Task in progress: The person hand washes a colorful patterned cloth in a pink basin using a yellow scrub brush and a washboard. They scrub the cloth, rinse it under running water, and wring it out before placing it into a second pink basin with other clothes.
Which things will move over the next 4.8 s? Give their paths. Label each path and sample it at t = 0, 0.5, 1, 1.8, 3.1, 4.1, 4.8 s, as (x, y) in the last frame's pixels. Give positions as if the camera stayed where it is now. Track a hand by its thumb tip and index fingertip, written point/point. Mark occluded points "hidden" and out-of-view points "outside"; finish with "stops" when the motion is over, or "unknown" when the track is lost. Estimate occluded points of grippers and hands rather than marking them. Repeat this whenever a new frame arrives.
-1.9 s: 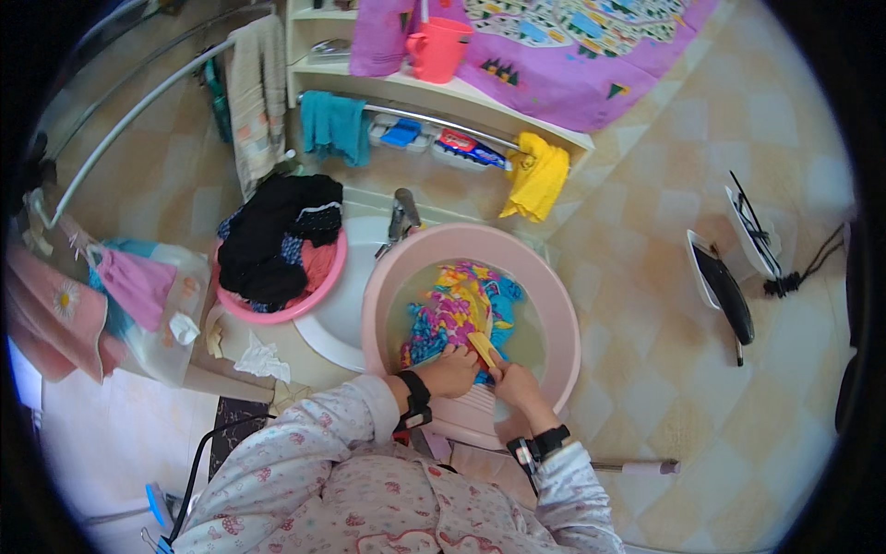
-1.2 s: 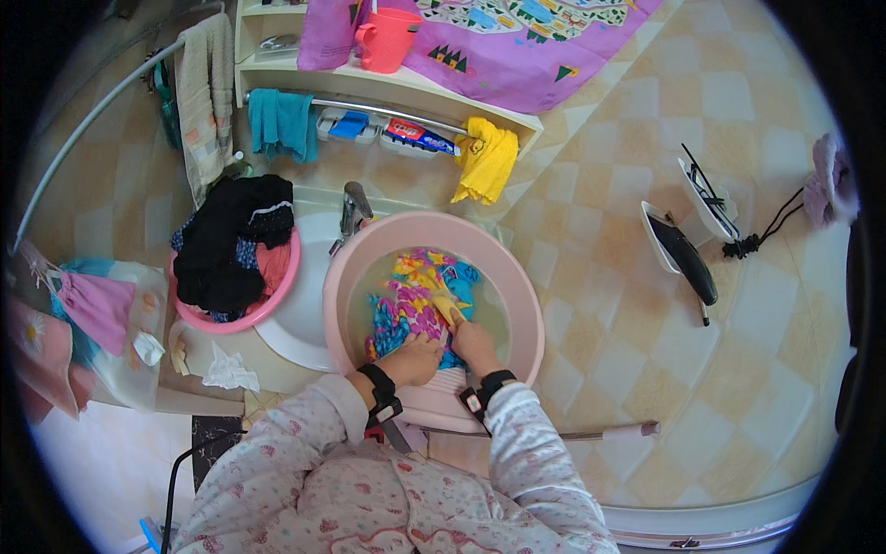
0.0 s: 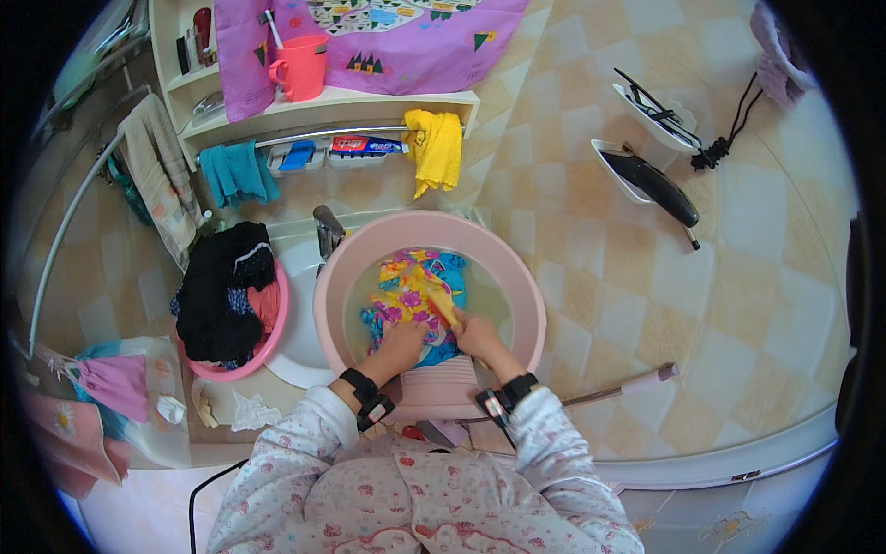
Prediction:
colorful patterned cloth: (414, 301) (412, 305) (412, 308) (416, 303) (408, 324) (413, 318) (431, 318)
yellow scrub brush: (446, 309) (444, 303) (450, 305) (436, 339) (443, 306) (442, 298) (464, 302)
left hand: (416, 346)/(422, 335) (414, 364)/(424, 355) (407, 367)/(425, 356) (410, 361)/(417, 349) (403, 302)/(404, 305) (421, 357)/(415, 347) (421, 332)/(424, 296)
right hand: (452, 325)/(454, 304) (455, 323)/(452, 309) (457, 326)/(456, 310) (446, 358)/(446, 345) (452, 329)/(451, 314) (451, 315)/(447, 298) (476, 322)/(473, 301)

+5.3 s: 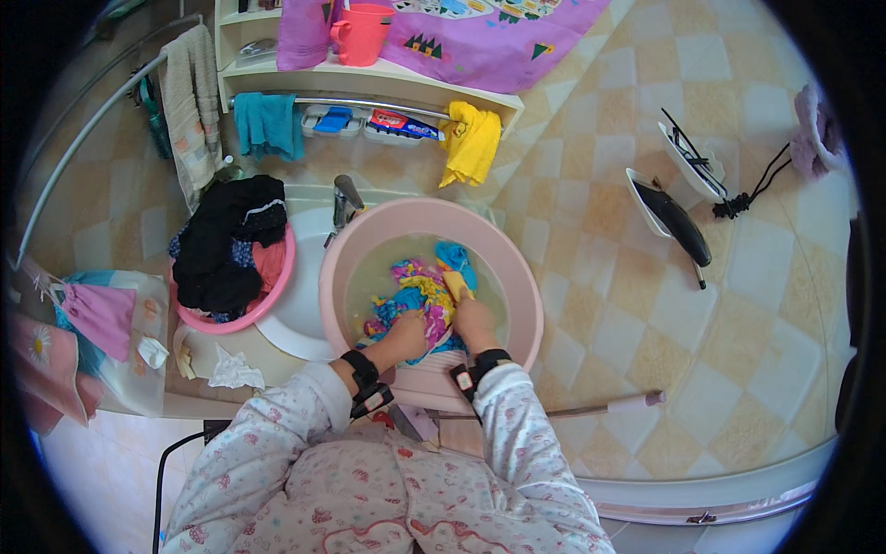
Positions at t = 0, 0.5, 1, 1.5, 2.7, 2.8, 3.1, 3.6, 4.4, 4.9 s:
colorful patterned cloth: (426, 298) (421, 296) (443, 289) (451, 297) (479, 307) (481, 305) (456, 312) (444, 306) (450, 312) (452, 312)
yellow scrub brush: (458, 289) (447, 293) (460, 280) (437, 276) (457, 282) (454, 282) (435, 307) (435, 284) (431, 304) (461, 272)
left hand: (426, 348)/(422, 326) (419, 342)/(422, 332) (418, 328)/(433, 298) (423, 312)/(415, 267) (407, 336)/(425, 323) (412, 349)/(425, 333) (401, 357)/(398, 338) (410, 305)/(417, 289) (412, 331)/(416, 312) (411, 325)/(407, 278)
right hand: (460, 306)/(465, 291) (454, 311)/(457, 292) (455, 295)/(470, 278) (432, 306)/(429, 301) (449, 302)/(457, 290) (445, 302)/(448, 288) (433, 338)/(435, 318) (432, 307)/(445, 301) (432, 331)/(443, 322) (471, 307)/(472, 268)

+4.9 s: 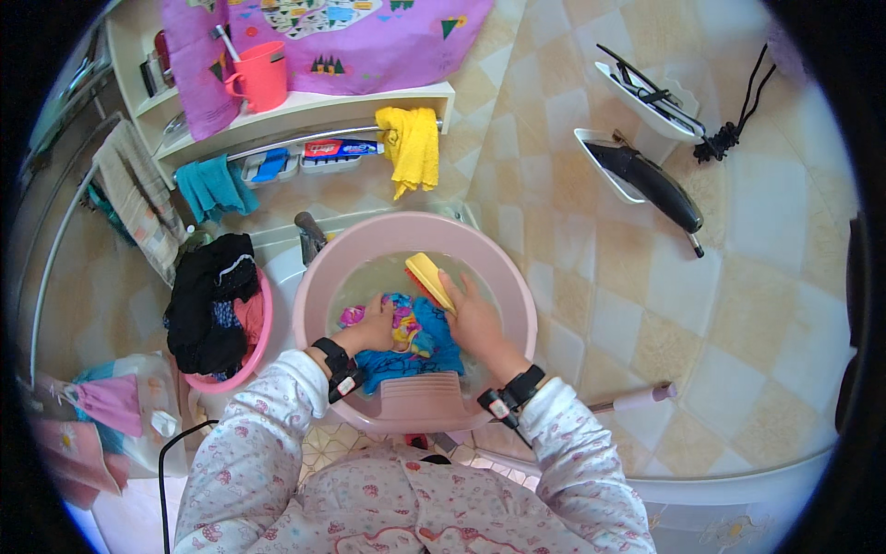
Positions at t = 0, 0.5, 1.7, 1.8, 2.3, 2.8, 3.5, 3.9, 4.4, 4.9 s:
colorful patterned cloth: (410, 341) (397, 351) (315, 359) (315, 359) (315, 359) (315, 359) (362, 336) (371, 336) (379, 332) (390, 331)
yellow scrub brush: (433, 284) (427, 306) (367, 308) (350, 313) (364, 324) (405, 348) (441, 323) (447, 329) (449, 321) (462, 332)
left hand: (401, 345)/(388, 298) (397, 360)/(386, 307) (356, 291)/(363, 290) (342, 298)/(346, 293) (356, 307)/(350, 296) (404, 332)/(409, 317) (413, 361)/(415, 333) stops
right hand: (452, 318)/(443, 278) (454, 336)/(440, 300) (357, 318)/(350, 315) (351, 325)/(344, 320) (368, 332)/(358, 325) (395, 356)/(398, 344) (453, 340)/(451, 317) (461, 351)/(458, 329) (457, 340)/(460, 319) (468, 334)/(461, 334)

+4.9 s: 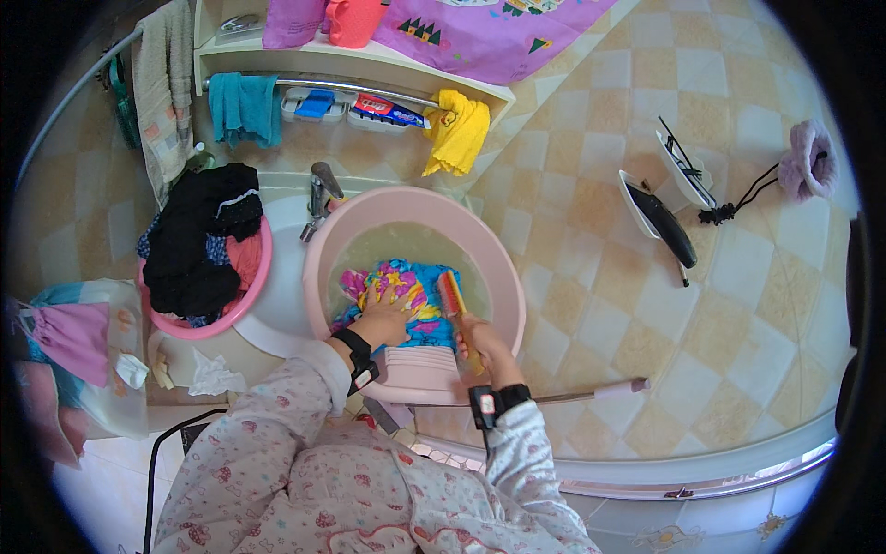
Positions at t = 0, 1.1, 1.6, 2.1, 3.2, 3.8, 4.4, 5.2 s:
yellow scrub brush: (457, 313) (383, 315) (288, 330) (320, 281) (320, 288) (317, 294) (299, 298) (444, 258)
left hand: (405, 337)/(411, 313) (378, 276)/(384, 274) (287, 304)/(289, 300) (320, 272)/(318, 266) (317, 280)/(313, 271) (320, 290)/(316, 276) (302, 304)/(295, 282) (389, 282)/(372, 257)
right hand: (464, 316)/(454, 315) (404, 298)/(386, 314) (337, 204)/(339, 190) (351, 201)/(335, 178) (357, 200)/(333, 172) (351, 193)/(332, 173) (331, 197)/(330, 174) (457, 301)/(464, 268)

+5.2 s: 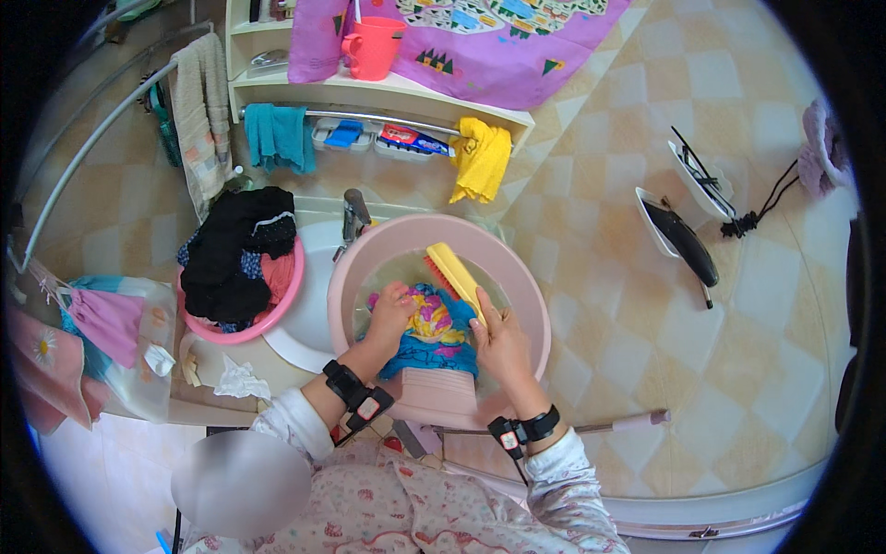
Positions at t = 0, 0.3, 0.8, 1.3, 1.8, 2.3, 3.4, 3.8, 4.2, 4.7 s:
colorful patterned cloth: (429, 330) (433, 328) (410, 321) (410, 321) (435, 330) (434, 327) (426, 329) (423, 334) (420, 338) (414, 338)
yellow scrub brush: (464, 283) (467, 313) (478, 337) (482, 334) (470, 309) (495, 294) (500, 237) (496, 235) stops
left hand: (412, 305)/(398, 281) (427, 320)/(412, 295) (472, 331)/(457, 289) (465, 311)/(463, 282) (431, 320)/(433, 298) (419, 356)/(418, 330) (412, 365)/(419, 333) (417, 343)/(418, 317) (417, 362)/(423, 328) (427, 341)/(427, 329)
right hand: (476, 326)/(484, 293) (471, 339)/(473, 323) (497, 357)/(474, 354) (502, 354)/(478, 347) (480, 349)/(481, 325) (504, 320)/(503, 303) (503, 240)/(507, 233) (438, 316)/(446, 302) (436, 376)/(438, 356) (431, 355)/(442, 317)

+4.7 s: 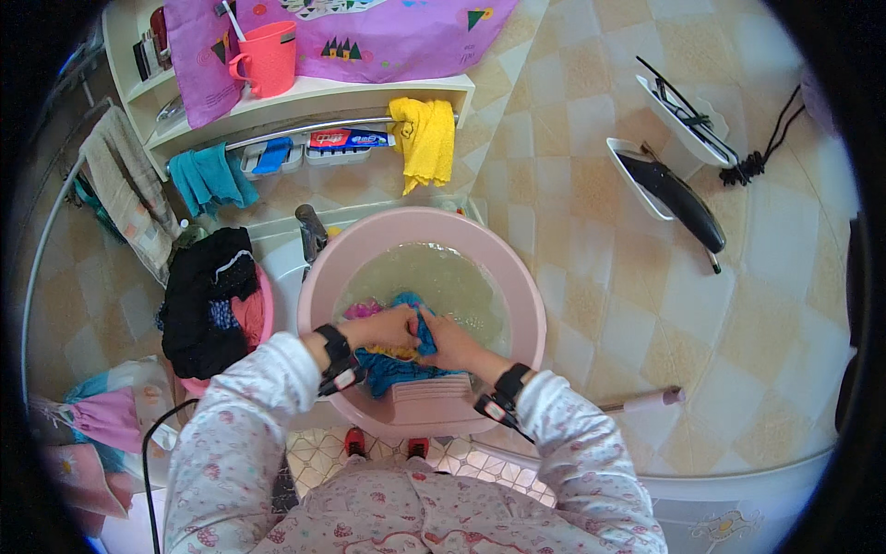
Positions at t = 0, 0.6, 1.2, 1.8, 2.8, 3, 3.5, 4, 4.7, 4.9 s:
colorful patterned cloth: (401, 343) (406, 346) (409, 347) (409, 350) (398, 342) (406, 340) (405, 335) (382, 329) (386, 329) (395, 336)
left hand: (414, 345)/(412, 332) (415, 345)/(423, 329) (413, 343)/(413, 321) (416, 337)/(416, 325) (409, 346)/(411, 325) (420, 338)/(415, 317) (407, 323)/(413, 306) (409, 364)/(420, 332) (408, 343)/(412, 320) (412, 349)/(411, 315)
right hand: (422, 359)/(425, 316) (424, 364)/(424, 342) (420, 356)/(423, 315) (416, 349)/(429, 313) (417, 351)/(419, 331) (424, 346)/(430, 315) (419, 334)/(425, 301) (427, 360)/(423, 328) (420, 344)/(420, 317) (425, 352)/(433, 320)

